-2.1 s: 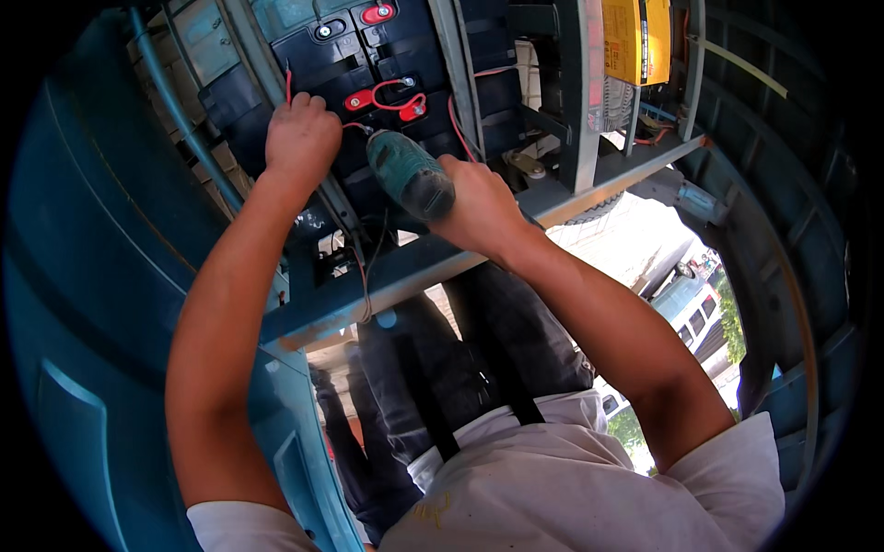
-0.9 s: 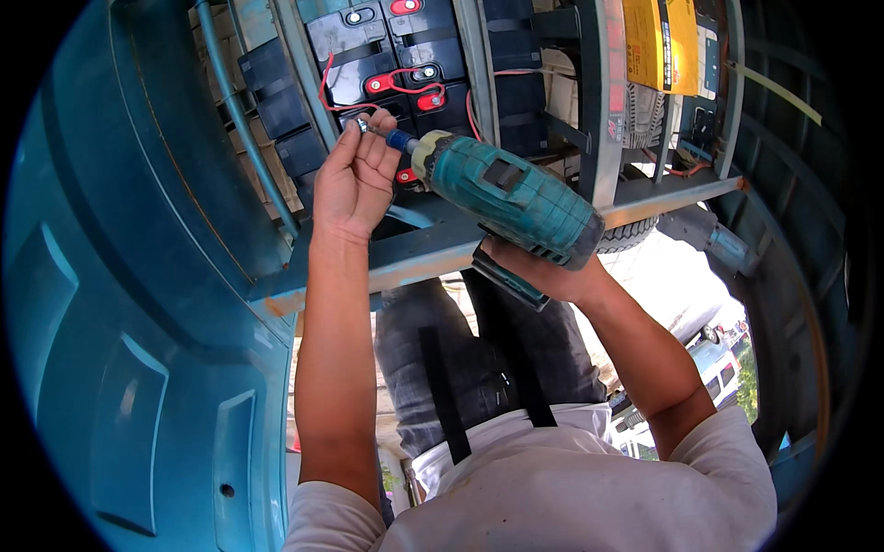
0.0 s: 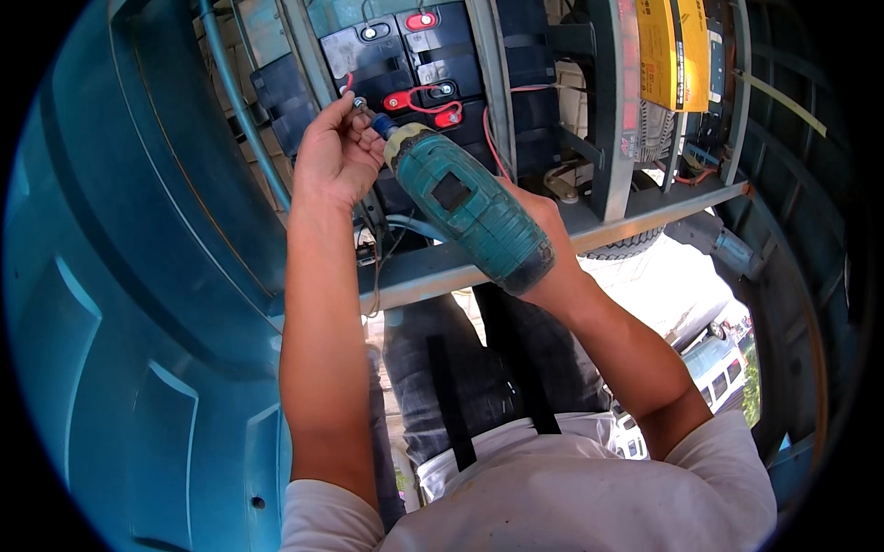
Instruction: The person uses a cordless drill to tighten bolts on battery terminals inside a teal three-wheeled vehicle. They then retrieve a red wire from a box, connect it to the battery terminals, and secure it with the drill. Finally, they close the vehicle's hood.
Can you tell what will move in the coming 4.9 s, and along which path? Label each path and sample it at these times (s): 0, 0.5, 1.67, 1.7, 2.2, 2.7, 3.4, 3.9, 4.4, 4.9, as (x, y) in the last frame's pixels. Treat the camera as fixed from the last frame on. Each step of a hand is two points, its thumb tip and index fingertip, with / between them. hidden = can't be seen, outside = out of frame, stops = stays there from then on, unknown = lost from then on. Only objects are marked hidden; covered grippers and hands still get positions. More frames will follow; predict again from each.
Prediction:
teal cordless drill: (467, 207) (398, 175) (435, 186) (438, 187) (448, 159) (449, 145) (448, 138) (452, 131) (451, 132) (450, 141)
red battery wire: (348, 83) (349, 76) (388, 109) (389, 111) (394, 109) (395, 113) (397, 120) hidden hidden hidden
left hand: (345, 91)/(349, 106) (331, 59)/(345, 61) (390, 120)/(388, 105) (393, 125)/(390, 108) (396, 123)/(391, 110) (395, 120)/(389, 111) (399, 143)/(398, 137) (410, 124)/(408, 122) stops
right hand: (465, 253)/(462, 184) (400, 215)/(417, 148) (431, 228)/(446, 178) (435, 229)/(449, 179) (445, 199)/(453, 170) (442, 184)/(453, 162) (456, 178)/(464, 158) (461, 170)/(466, 151) (458, 176)/(467, 156) (455, 182)/(471, 163)

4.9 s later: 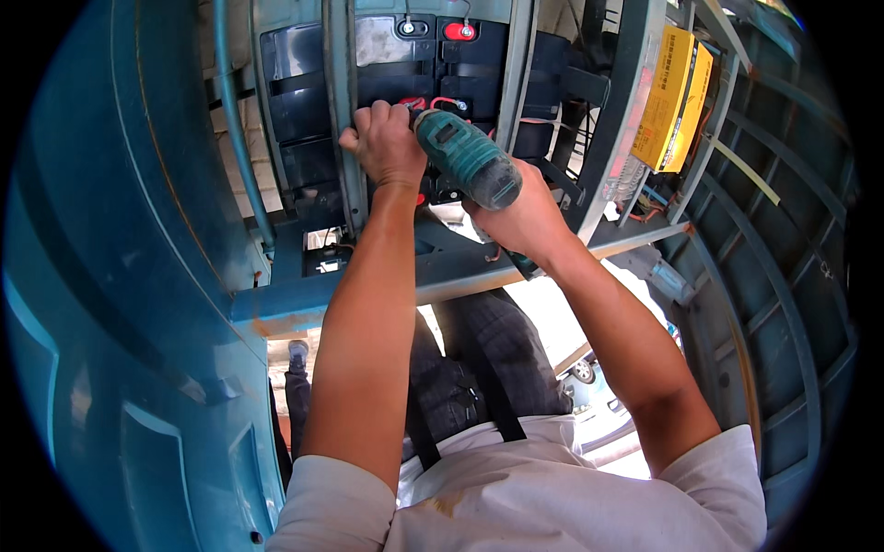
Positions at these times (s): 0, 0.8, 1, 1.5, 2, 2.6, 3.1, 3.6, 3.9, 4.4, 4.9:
teal cordless drill: (467, 159) (461, 161) (461, 159) (450, 159) (586, 258) (573, 296) (537, 335) (534, 341) (536, 336) (486, 336) (497, 322)
red battery wire: hidden hidden hidden (397, 120) (425, 114) (385, 120) stops
left hand: (415, 120)/(408, 123) (414, 120)/(407, 123) (415, 122)/(408, 125) (393, 124)/(386, 106) (396, 114)/(383, 108) (447, 149)/(449, 133) outside (510, 550)/(519, 536) (505, 497)/(512, 478) (428, 297)/(425, 297) (464, 244)/(457, 239)
right hand: (467, 201)/(481, 185) (464, 205)/(481, 183) (464, 199)/(480, 182) (477, 196)/(486, 171) (568, 287)/(572, 261) (549, 319)/(555, 298) (509, 353)/(514, 337) (510, 353)/(515, 342) (513, 347)/(517, 337) (471, 341)/(472, 340) (459, 319)/(459, 319)

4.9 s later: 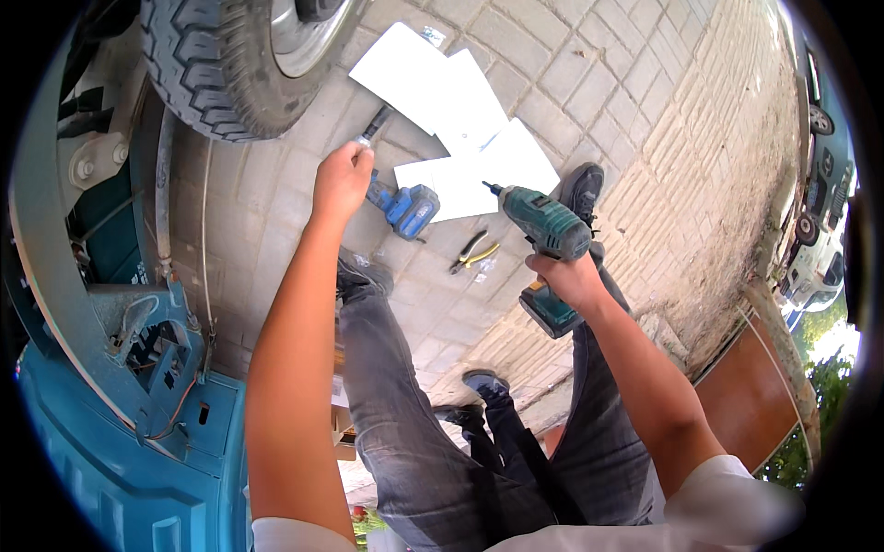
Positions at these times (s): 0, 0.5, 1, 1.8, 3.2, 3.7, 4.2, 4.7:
teal cordless drill: (546, 225) (617, 249) (621, 214) hidden hidden hidden hidden hidden
small plastic bag of bolts: (432, 36) (437, 36) (529, 167) (330, 521) hidden hidden hidden hidden
left hand: (369, 150)/(366, 155) (421, 39)/(411, 26) (479, 178)/(467, 194) (359, 485)/(357, 475) unknown
right hand: (531, 258)/(537, 255) (616, 264)/(604, 245) (608, 257)/(602, 245) unknown

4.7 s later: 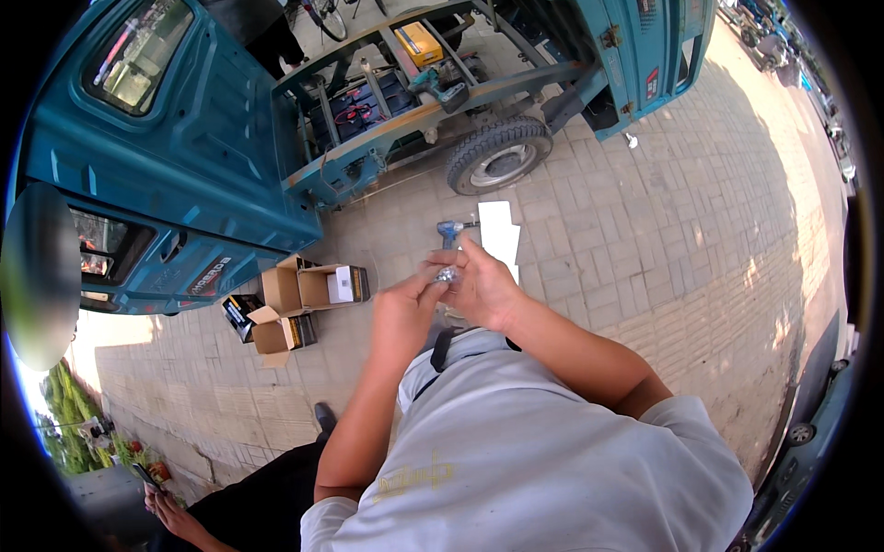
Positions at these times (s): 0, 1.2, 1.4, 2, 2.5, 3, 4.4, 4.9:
white foam sheet: (512, 275) (512, 275) (512, 275) (503, 295) (436, 274) (336, 286) hidden (338, 287)
white foam sheet: (470, 267) (470, 267) (470, 267) (470, 267) (470, 267) (470, 267) (480, 273) (399, 257)
left hand: (440, 290)/(440, 269) (339, 282)/(359, 286) (359, 281)/(369, 290) (467, 305)/(473, 316) (485, 296)/(487, 309) (465, 289)/(469, 283) (492, 306)/(492, 317) (471, 296)/(474, 307)
right hand: (467, 232)/(431, 257) (346, 272)/(351, 272) (384, 285)/(394, 281) (506, 283)/(503, 266) (437, 259)/(443, 259) (330, 282)/(338, 283) (493, 277)/(496, 279) (413, 242)/(417, 245)

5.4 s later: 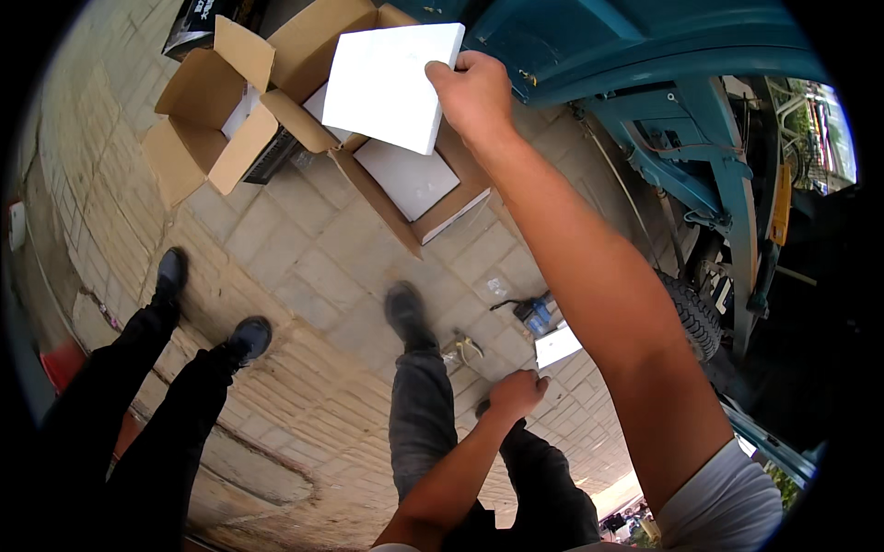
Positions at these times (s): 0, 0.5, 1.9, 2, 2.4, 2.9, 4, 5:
white foam sheet: (389, 86) (360, 66) hidden hidden hidden hidden (344, 82) (344, 82)
white foam sheet with paper card: (557, 346) (557, 346) (557, 346) (557, 346) (552, 351) (574, 403) (146, 351) (115, 182)
white foam sheet: (591, 310) (591, 310) (575, 313) (572, 323) (580, 331) (579, 371) (261, 108) (271, 145)
left hand: (547, 380)/(533, 388) (553, 370)/(540, 382) (542, 425)/(531, 427) (523, 417)/(507, 416) (535, 364)/(518, 360) (538, 393)/(531, 384) (181, 423)/(194, 401) (131, 234)/(148, 237)
right hand: (430, 66)/(440, 71) (369, 7)/(381, 6) (579, 314)/(599, 295) (578, 319)/(594, 303) (591, 325)/(588, 319) (615, 354)/(606, 350) (250, 99)/(266, 105) (231, 127)/(234, 112)

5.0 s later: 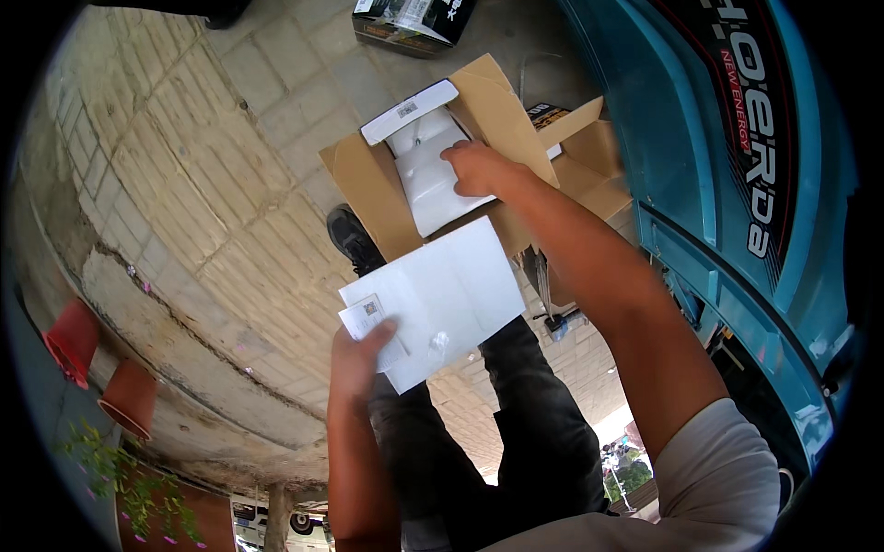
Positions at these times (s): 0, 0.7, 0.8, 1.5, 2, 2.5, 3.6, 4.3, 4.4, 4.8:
white foam sheet with paper card: (435, 302) (427, 284) (440, 255) (481, 110) (357, 86) (355, 50) (373, 92) stops
black printed cardboard box: (412, 21) (412, 21) (412, 21) outside (363, 7) (336, 47) (328, 29) stops
left hand: (392, 320)/(387, 308) (394, 307)/(390, 292) (390, 277)/(385, 259) outside (296, 76)/(309, 80) (290, 123)/(297, 130) (461, 399)/(462, 395) (579, 447)/(576, 447) (592, 433)/(590, 432) (667, 391)/(663, 389)
right hand: (457, 186)/(448, 156) (464, 183)/(462, 176) (498, 164)/(481, 167) (552, 165)/(539, 146) (433, 120)/(421, 117) (392, 42)/(398, 69) (481, 407)/(470, 404) (540, 434)/(531, 429) (557, 427)/(546, 422) (648, 406)/(646, 399)

